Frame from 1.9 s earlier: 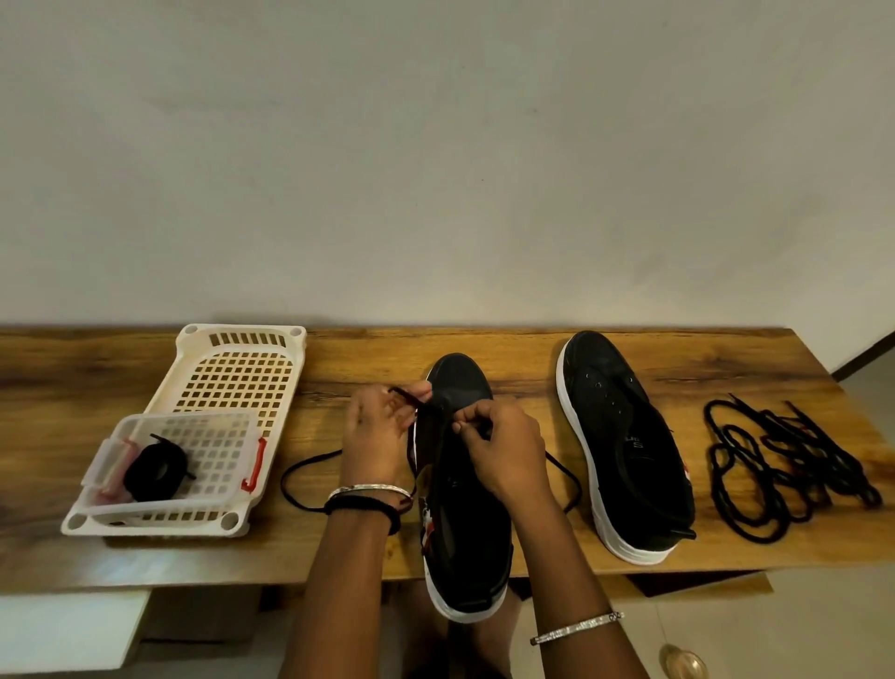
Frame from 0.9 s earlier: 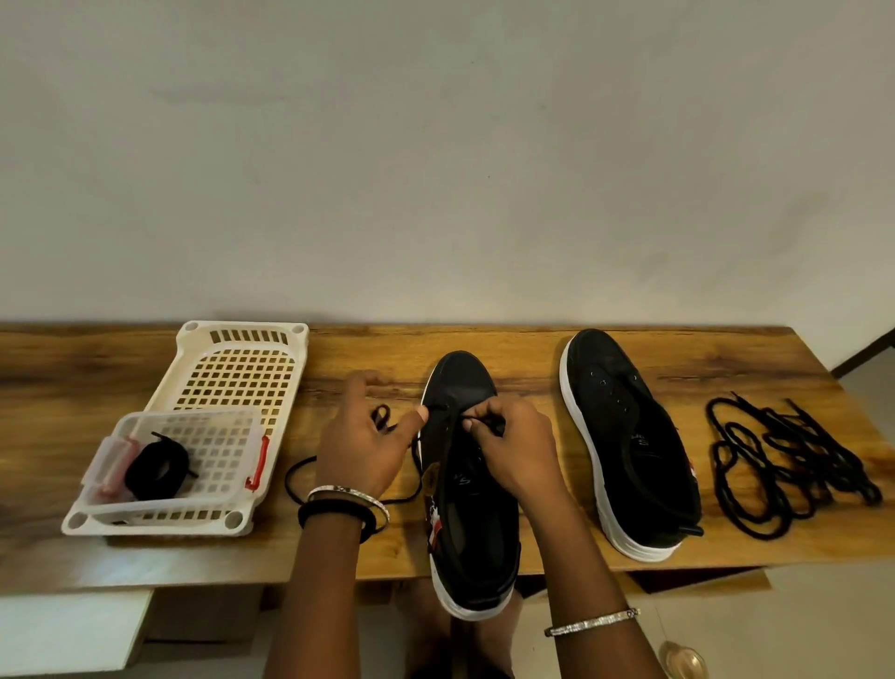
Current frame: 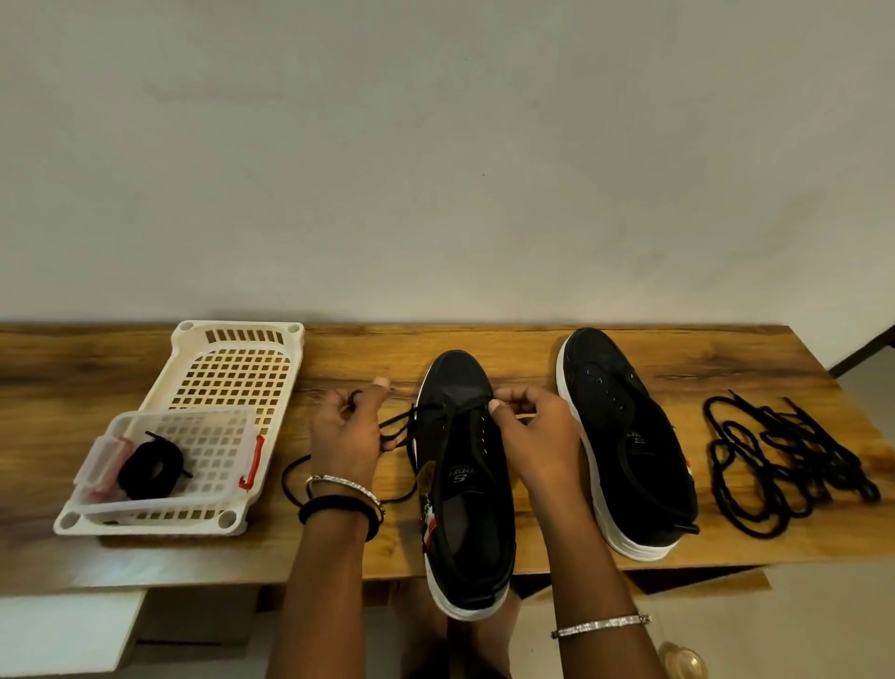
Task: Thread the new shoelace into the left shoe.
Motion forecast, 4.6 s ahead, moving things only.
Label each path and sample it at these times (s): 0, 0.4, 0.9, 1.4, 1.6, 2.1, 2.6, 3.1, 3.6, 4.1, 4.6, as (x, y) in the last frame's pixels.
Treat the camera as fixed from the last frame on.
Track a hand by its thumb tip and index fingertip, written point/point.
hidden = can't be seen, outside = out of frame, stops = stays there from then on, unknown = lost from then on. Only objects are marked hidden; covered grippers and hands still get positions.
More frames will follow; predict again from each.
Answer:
black sneaker with white sole: (461, 484) (463, 486) (464, 486) (463, 486) (463, 486) (463, 485) (465, 485) (465, 485) (464, 485) (461, 486) (480, 471)
black shoelace: (393, 423) (413, 427) (326, 456) (385, 442) (381, 456) (411, 411) (385, 421) (349, 409) (336, 434) (314, 451) (359, 434)
left hand: (383, 380)/(370, 401) (436, 424)/(428, 404) (426, 412)/(423, 415) (387, 460)/(377, 487) (379, 494)/(345, 510) (406, 407)/(402, 396) (348, 350)/(351, 346) (282, 280)/(287, 270) (284, 330)/(281, 340) (215, 240)/(232, 238) (346, 349)/(349, 350)
right hand: (498, 398)/(497, 391) (481, 403)/(487, 399) (458, 434)/(444, 409) (461, 424)/(449, 411) (464, 422)/(452, 411) (460, 417)/(450, 420) (461, 417)/(450, 413) (493, 406)/(483, 394) (464, 409)/(454, 400) (430, 416)/(425, 405) (388, 440)/(375, 438)

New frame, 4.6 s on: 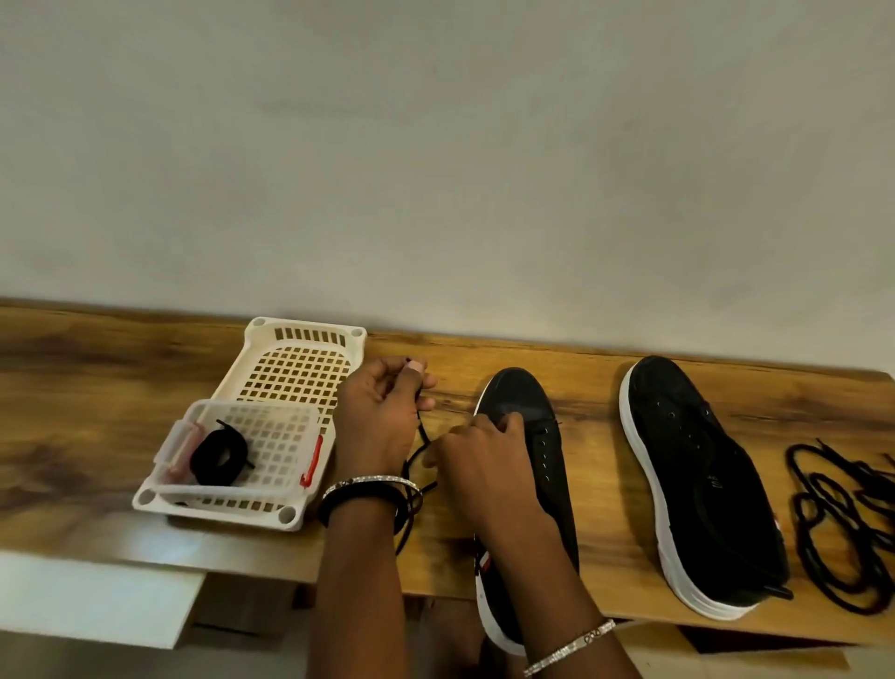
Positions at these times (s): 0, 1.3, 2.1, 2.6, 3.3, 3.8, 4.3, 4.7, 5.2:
black sneaker with white sole: (538, 497) (528, 512) (539, 515) (543, 516) (549, 517) (533, 514) stops
black shoelace: (420, 445) (391, 462) (405, 469) (407, 473) (415, 471) (552, 438) (574, 425) (585, 456) (596, 426)
left hand: (416, 359)/(419, 360) (519, 428)/(523, 419) (530, 425)/(535, 422) (540, 430)/(540, 427) (547, 434)/(547, 426) (539, 462)/(521, 399) (553, 435)/(482, 385) (541, 453)/(462, 399) (485, 454)/(478, 451)
right hand: (446, 454)/(432, 450) (567, 444)/(564, 443) (565, 463)/(554, 450) (566, 466)/(560, 453) (564, 432)/(558, 442) (622, 393)/(620, 405) (627, 390)/(613, 404) (581, 426)/(589, 415) (620, 412)/(627, 419)

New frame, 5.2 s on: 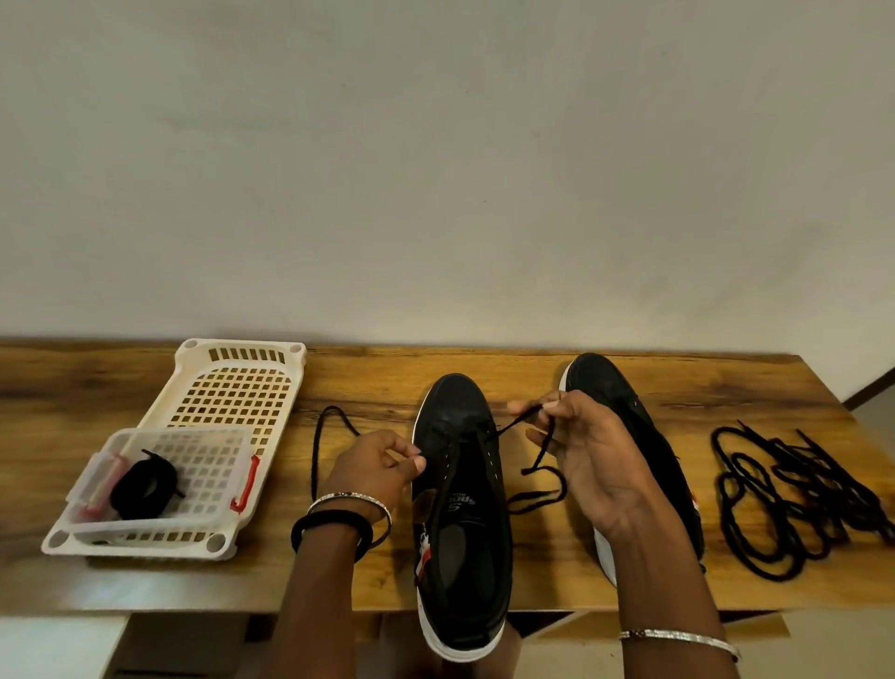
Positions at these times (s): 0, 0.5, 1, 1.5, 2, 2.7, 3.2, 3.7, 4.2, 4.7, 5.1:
black shoelace: (520, 423) (412, 443) (414, 448) (428, 423) (424, 402) (494, 424) (480, 433) (470, 435) (478, 453) stops
left hand: (424, 460)/(417, 458) (412, 421)/(418, 430) (406, 420)/(413, 430) (419, 387)/(431, 395) (396, 385)/(410, 388) (354, 395)/(334, 394) (468, 390)/(478, 390) (456, 426)/(465, 424) (464, 439)/(466, 443) (467, 437)/(469, 440) (466, 430)/(467, 433)
right hand: (544, 408)/(546, 414) (485, 451)/(492, 457) (513, 454)/(508, 451) (496, 419)/(496, 423) (464, 387)/(454, 418) (532, 390)/(525, 378) (467, 413)/(470, 409) (482, 415)/(484, 414) (478, 477)/(481, 453) (492, 456)/(480, 449) (484, 447)/(478, 446)

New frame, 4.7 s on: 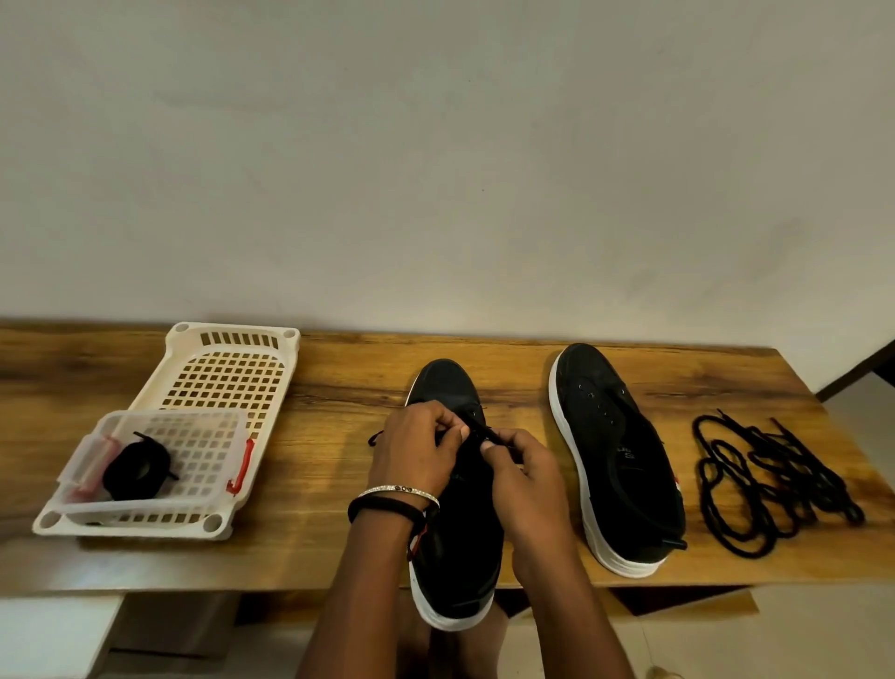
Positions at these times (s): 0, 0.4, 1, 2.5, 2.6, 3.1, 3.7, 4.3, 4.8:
black shoelace: (478, 431) (475, 432) (477, 431) (500, 439) (502, 437) (521, 461) (502, 447) (494, 425) (517, 425)
left hand: (462, 422)/(463, 425) (460, 415)/(461, 418) (464, 428)/(466, 423) (474, 458)/(411, 432) (464, 464)/(412, 437) (460, 445)/(424, 416) (458, 432)/(471, 415) (464, 425)/(469, 418) (468, 405)/(465, 407)
right hand: (486, 440)/(474, 433) (479, 431)/(473, 430) (491, 423)/(481, 427) (488, 451)/(494, 463) (492, 434)/(489, 444) (524, 408)/(535, 413) (496, 439)/(492, 456) (488, 405)/(485, 420) (541, 375)/(523, 375)

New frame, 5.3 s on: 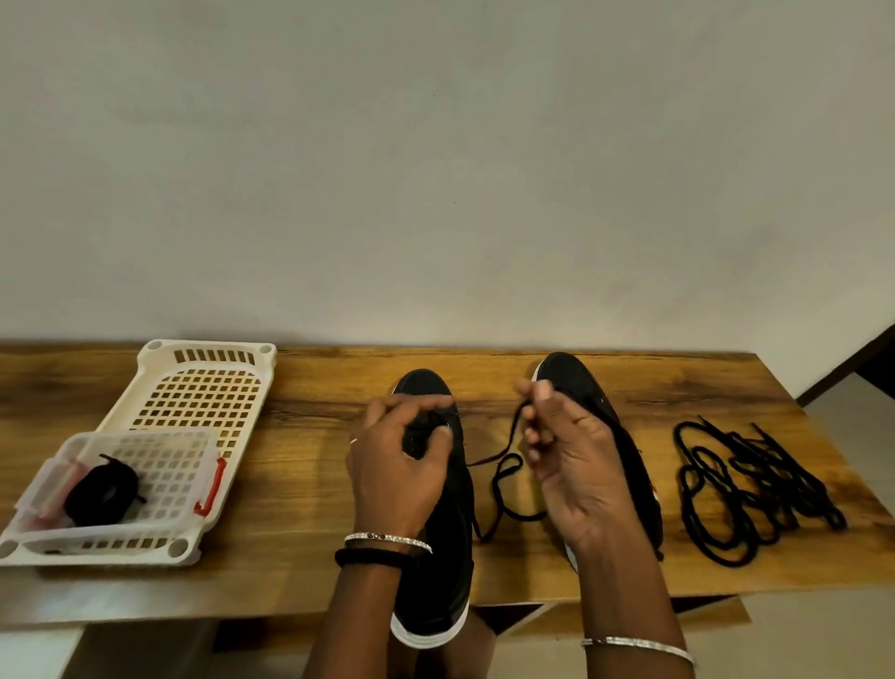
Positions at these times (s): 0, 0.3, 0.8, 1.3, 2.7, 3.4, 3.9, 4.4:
black sneaker with white sole: (447, 508) (450, 513) (438, 507) (425, 507) stops
black shoelace: (503, 455) (494, 449) (506, 420) (498, 474) (415, 448) (420, 450) (375, 465) (390, 434)
left hand: (452, 426)/(453, 398) (491, 424)/(481, 413) (436, 426)/(435, 432) (417, 452)/(401, 432) (411, 448)/(410, 440) (403, 435)/(403, 440) (321, 403)/(332, 413) (354, 403)/(368, 426)
right hand: (536, 390)/(514, 391) (500, 396)/(481, 399) (619, 383)/(597, 370) (505, 391)/(502, 382) (420, 444)/(413, 445) (423, 453)/(423, 442) stops

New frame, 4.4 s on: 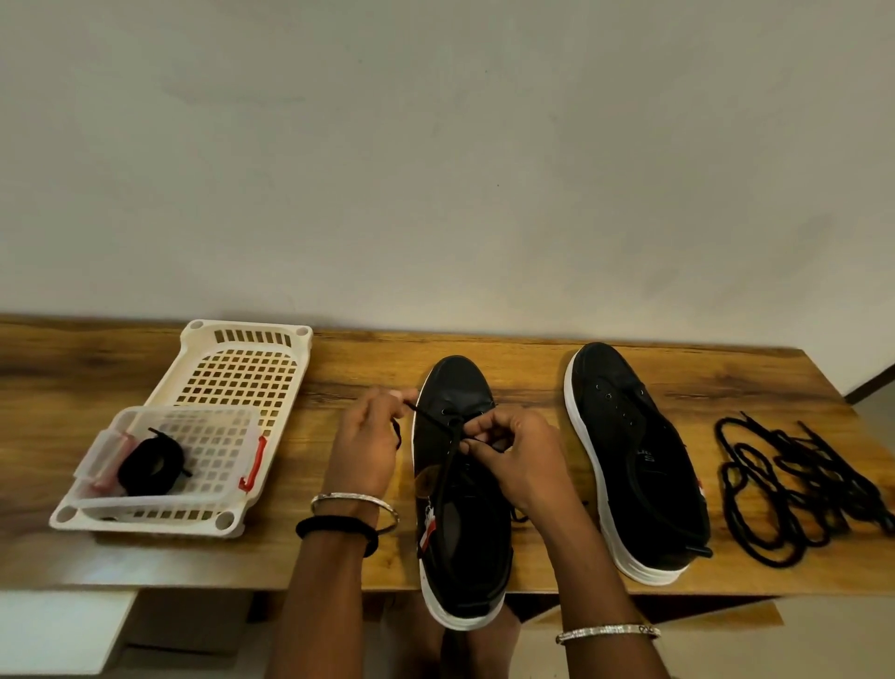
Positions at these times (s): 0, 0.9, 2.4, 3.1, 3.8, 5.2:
black shoelace: (431, 419) (423, 421) (470, 435) (510, 437) (528, 422) (519, 423)
left hand: (396, 387)/(410, 410) (380, 397)/(397, 411) (447, 436)/(436, 414) (440, 426)/(437, 433) (425, 416)/(424, 431) (489, 405)/(493, 368)
right hand: (461, 444)/(462, 429) (460, 472)/(479, 410) (482, 445)/(492, 453) (522, 431)/(519, 441) (563, 414)/(563, 403) (523, 406)/(504, 417)

